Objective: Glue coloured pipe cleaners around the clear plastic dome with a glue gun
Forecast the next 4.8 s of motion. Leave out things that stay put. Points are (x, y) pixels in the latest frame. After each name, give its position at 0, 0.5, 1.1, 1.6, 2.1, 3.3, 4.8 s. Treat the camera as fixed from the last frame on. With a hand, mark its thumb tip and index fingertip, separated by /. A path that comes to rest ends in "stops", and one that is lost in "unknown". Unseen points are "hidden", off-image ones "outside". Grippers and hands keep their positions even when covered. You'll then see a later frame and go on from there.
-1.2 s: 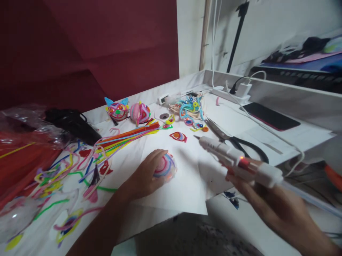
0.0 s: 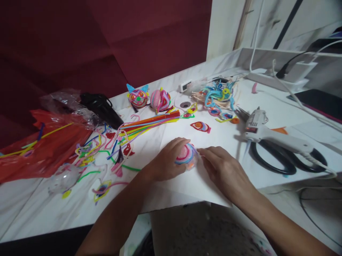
right hand: (204, 158)/(196, 152) (199, 157)/(192, 154) (199, 157)/(192, 157) (198, 157)/(193, 158) (198, 154)/(193, 147) (202, 154)/(192, 148) (216, 160)/(209, 153)

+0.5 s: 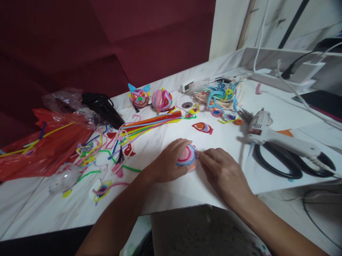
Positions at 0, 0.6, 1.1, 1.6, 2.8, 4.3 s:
right hand: (201, 159)/(194, 155) (201, 159)/(194, 158) (200, 159)/(195, 160) (200, 156)/(195, 148) (205, 156)/(194, 149) (219, 163)/(211, 155)

